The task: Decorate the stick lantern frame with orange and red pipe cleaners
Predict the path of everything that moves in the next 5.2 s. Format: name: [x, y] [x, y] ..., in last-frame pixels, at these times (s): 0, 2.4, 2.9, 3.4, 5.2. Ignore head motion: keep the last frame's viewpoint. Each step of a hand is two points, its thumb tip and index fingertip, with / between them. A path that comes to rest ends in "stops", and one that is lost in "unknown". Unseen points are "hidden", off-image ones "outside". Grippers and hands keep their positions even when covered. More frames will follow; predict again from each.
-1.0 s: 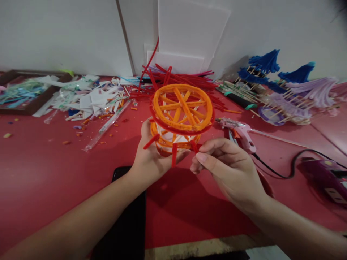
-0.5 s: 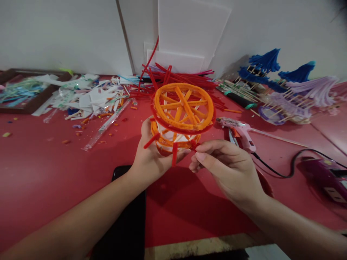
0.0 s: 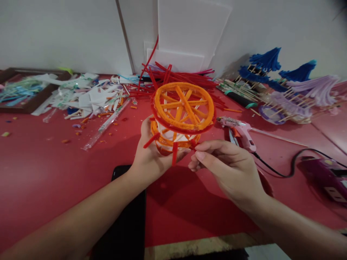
pink hot glue gun: [240, 131] hidden [278, 108] hidden [255, 167]
short red pipe cleaner piece: [194, 145] [160, 146] [166, 146] [165, 146] [167, 149]

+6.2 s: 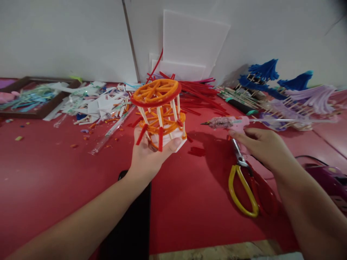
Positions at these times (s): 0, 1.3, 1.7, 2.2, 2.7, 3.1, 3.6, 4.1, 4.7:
short red pipe cleaner piece: [160, 139] [173, 153] [177, 157] [179, 158] [180, 160] [181, 160] [181, 161] [182, 162] [171, 159]
short red pipe cleaner piece: hidden [204, 136] [206, 145] [201, 143] [202, 145] [203, 145] [202, 145] [203, 146] [202, 153]
left hand: [184, 139]/[166, 123] [186, 152]/[161, 133] [189, 153]/[166, 132] [193, 154]/[169, 133] [192, 155]/[171, 130] [194, 157]/[170, 129] [197, 157]/[171, 127] [195, 159]/[170, 128] [194, 156]/[185, 134]
right hand: [230, 133]/[252, 147] [209, 144]/[210, 140] [208, 150]/[212, 148] [205, 150]/[207, 149] [204, 149]/[204, 158] [205, 149]/[206, 158] [204, 149]/[206, 158] [204, 150]/[208, 158] [211, 142]/[210, 140]

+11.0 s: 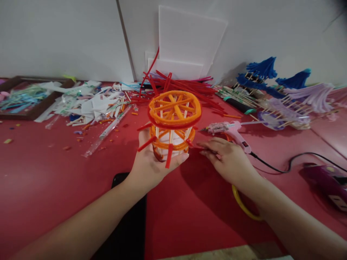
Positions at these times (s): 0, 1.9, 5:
short red pipe cleaner piece: [146, 144] [153, 150] [136, 126]
short red pipe cleaner piece: [169, 156] [175, 165] [143, 144]
short red pipe cleaner piece: hidden [197, 153] [169, 151]
left hand: [192, 155]/[182, 146] [190, 160]/[160, 121] [184, 148]/[163, 121]
right hand: [207, 149]/[197, 148] [199, 162]/[201, 159] unknown

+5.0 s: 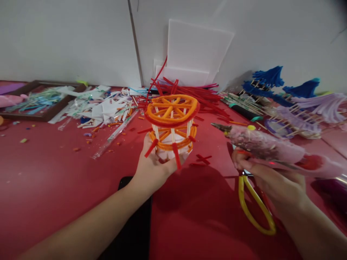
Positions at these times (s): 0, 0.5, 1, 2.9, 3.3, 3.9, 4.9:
pink hot glue gun: hidden [259, 165] [260, 163] [235, 138] [237, 141] stops
short red pipe cleaner piece: [145, 131] [146, 132] [146, 132] [140, 130] [142, 130] [154, 134] [157, 135]
short red pipe cleaner piece: [151, 148] [153, 153] [153, 153] [147, 149] [149, 149] [161, 157] [163, 159]
short red pipe cleaner piece: [177, 156] [180, 165] [180, 165] [173, 155] [176, 155] [188, 170] [190, 174]
left hand: [192, 154]/[171, 126] [191, 162]/[169, 137] [190, 161]/[169, 137] [189, 147]/[168, 124] [193, 154]/[171, 130] [195, 164]/[173, 141] [199, 172]/[177, 141]

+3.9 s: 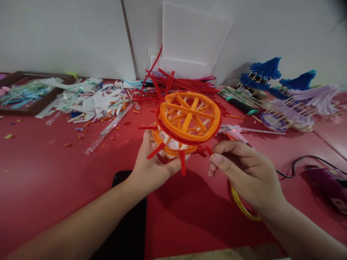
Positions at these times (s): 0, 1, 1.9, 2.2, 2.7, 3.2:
short red pipe cleaner piece: [156, 151] [157, 153] [159, 155] [159, 155] [159, 155] [163, 138]
short red pipe cleaner piece: [183, 163] [185, 167] [187, 171] [187, 172] [186, 173] [178, 162]
short red pipe cleaner piece: [209, 151] [206, 154] [211, 161] [212, 162] [212, 164] [212, 166]
left hand: [189, 157]/[167, 134] [194, 165]/[172, 134] [193, 166]/[174, 137] [196, 167]/[177, 137] [195, 167]/[182, 142] [199, 171]/[200, 147]
right hand: [212, 155]/[212, 158] [208, 157]/[212, 160] [213, 159]/[209, 163] [209, 160]/[210, 169] [212, 158]/[209, 166] [211, 151]/[213, 160]

